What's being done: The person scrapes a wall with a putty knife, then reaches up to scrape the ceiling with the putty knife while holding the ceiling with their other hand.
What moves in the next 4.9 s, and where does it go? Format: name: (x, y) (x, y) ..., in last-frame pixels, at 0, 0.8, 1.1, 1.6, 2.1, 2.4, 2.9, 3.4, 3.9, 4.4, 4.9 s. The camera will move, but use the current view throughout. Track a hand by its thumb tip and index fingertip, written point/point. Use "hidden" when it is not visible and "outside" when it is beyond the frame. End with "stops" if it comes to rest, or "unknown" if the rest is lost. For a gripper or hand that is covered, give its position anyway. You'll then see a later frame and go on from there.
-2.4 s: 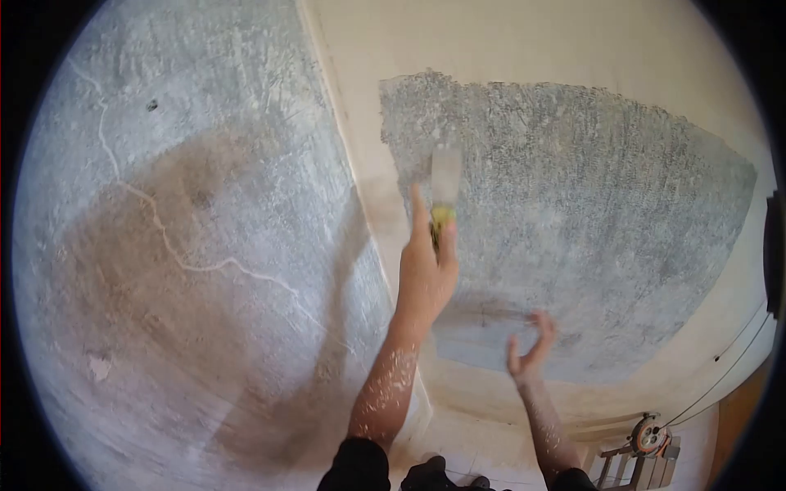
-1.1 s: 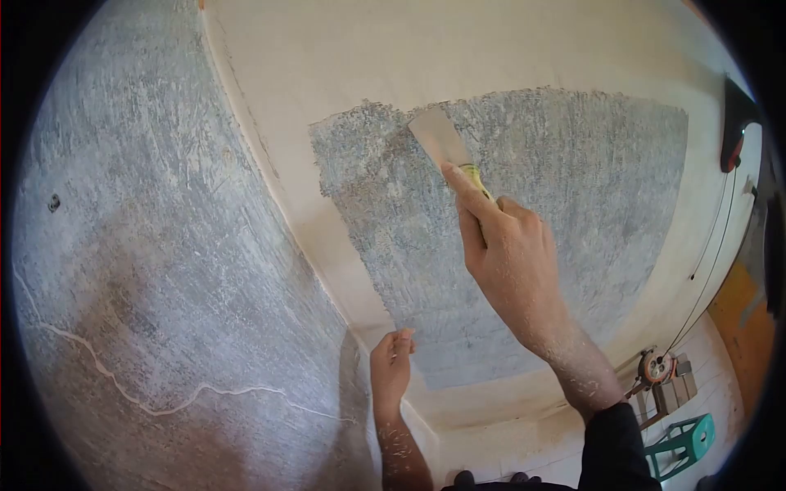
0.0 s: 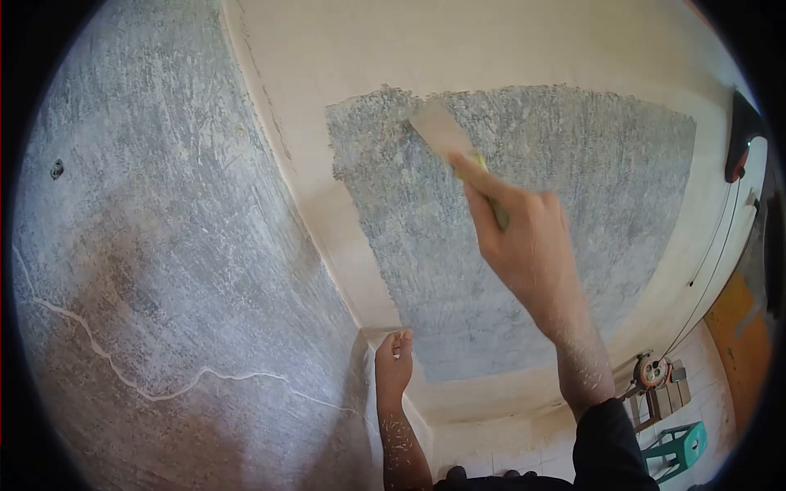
putty knife with yellow-green handle: (464, 157) (443, 129) (456, 152) (459, 162) (442, 148) (441, 146) (440, 154) (433, 160) (440, 188) (451, 154) (450, 152)
left hand: (410, 334)/(409, 335) (421, 332)/(414, 339) (422, 333)/(416, 340) (424, 335)/(418, 343) (426, 336)/(423, 343) (428, 337)/(423, 346) (436, 335)/(430, 344) (423, 344)/(418, 352) (424, 348)/(422, 355) (438, 348)/(435, 354) (431, 353)/(428, 356)
right hand: (479, 190)/(464, 162) (464, 166)/(448, 142) (473, 181)/(459, 156) (471, 192)/(457, 166) (455, 185)/(439, 158) (453, 182)/(437, 153) (444, 184)/(431, 155) (433, 197)/(450, 179) (461, 190)/(436, 225) (464, 157)/(448, 194) (470, 163)/(451, 199)

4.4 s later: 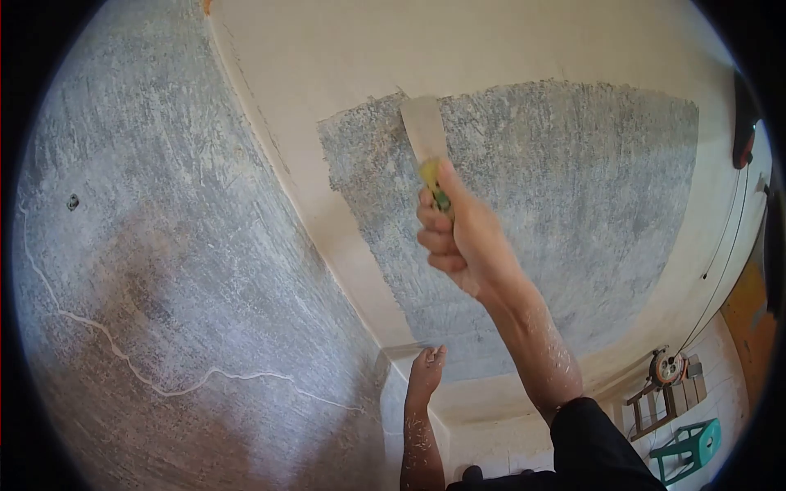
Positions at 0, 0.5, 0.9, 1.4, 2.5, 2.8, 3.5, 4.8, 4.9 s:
putty knife with yellow-green handle: (432, 162) (432, 160) (426, 153) (406, 135) (472, 166) (472, 176) (467, 158) (496, 154) (500, 152)
right hand: (446, 163)/(431, 201) (452, 170)/(435, 206) (440, 156)/(423, 196) (423, 135)/(415, 181) (489, 166)/(477, 209) (479, 168)/(477, 211) (476, 151)/(476, 192) (505, 148)/(503, 188) (504, 138)/(502, 181)

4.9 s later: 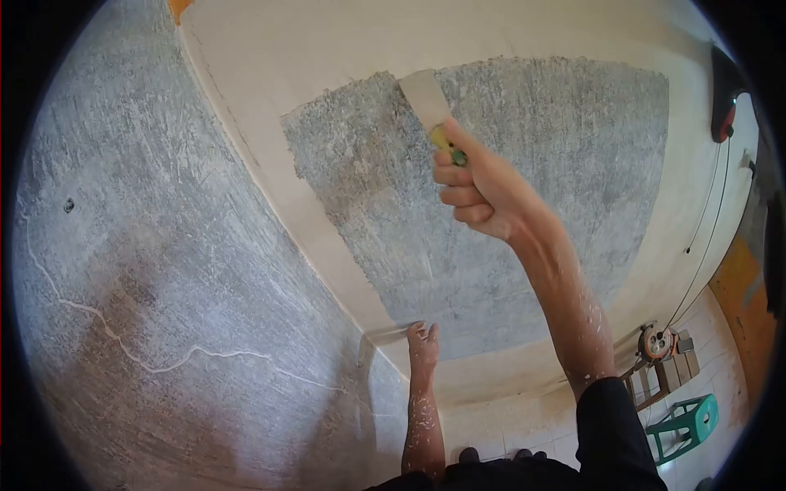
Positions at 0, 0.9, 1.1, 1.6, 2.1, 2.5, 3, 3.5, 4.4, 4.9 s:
putty knife with yellow-green handle: (440, 128) (437, 140) (437, 140) (414, 128) (417, 161) (415, 135) (435, 138) (421, 122) (436, 125) (442, 128)
left hand: (433, 324)/(422, 322) (437, 336)/(427, 330) (436, 338)/(431, 335) (432, 336)/(431, 336) (446, 226)/(401, 187) (432, 170)/(407, 155) (447, 149)/(418, 139) (435, 132)/(404, 124) (450, 139)/(424, 128) (455, 144)/(429, 130)
right hand: (443, 115)/(442, 154) (442, 127)/(441, 168) (448, 139)/(448, 178) (425, 119)/(417, 161) (425, 162)/(398, 197) (532, 170)/(517, 158) (564, 262)/(589, 233) (556, 274)/(581, 241) (541, 288)/(583, 242) (544, 287)/(582, 242)

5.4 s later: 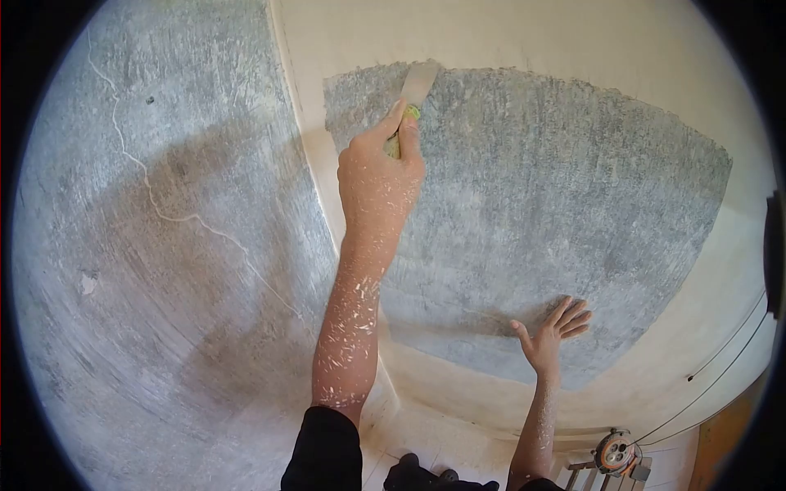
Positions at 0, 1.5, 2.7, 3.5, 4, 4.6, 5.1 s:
putty knife with yellow-green handle: (409, 107) (414, 101) (467, 108) (460, 111) (444, 105) (430, 103) (431, 111)
left hand: (412, 119)/(400, 105) (416, 121)/(405, 103) (474, 123)/(456, 108) (463, 126)/(447, 105) (450, 118)/(432, 103) (435, 114)/(418, 102) (436, 127)/(425, 118)
right hand: (514, 323)/(572, 299) (520, 334)/(562, 315) (523, 325)/(554, 306) stops

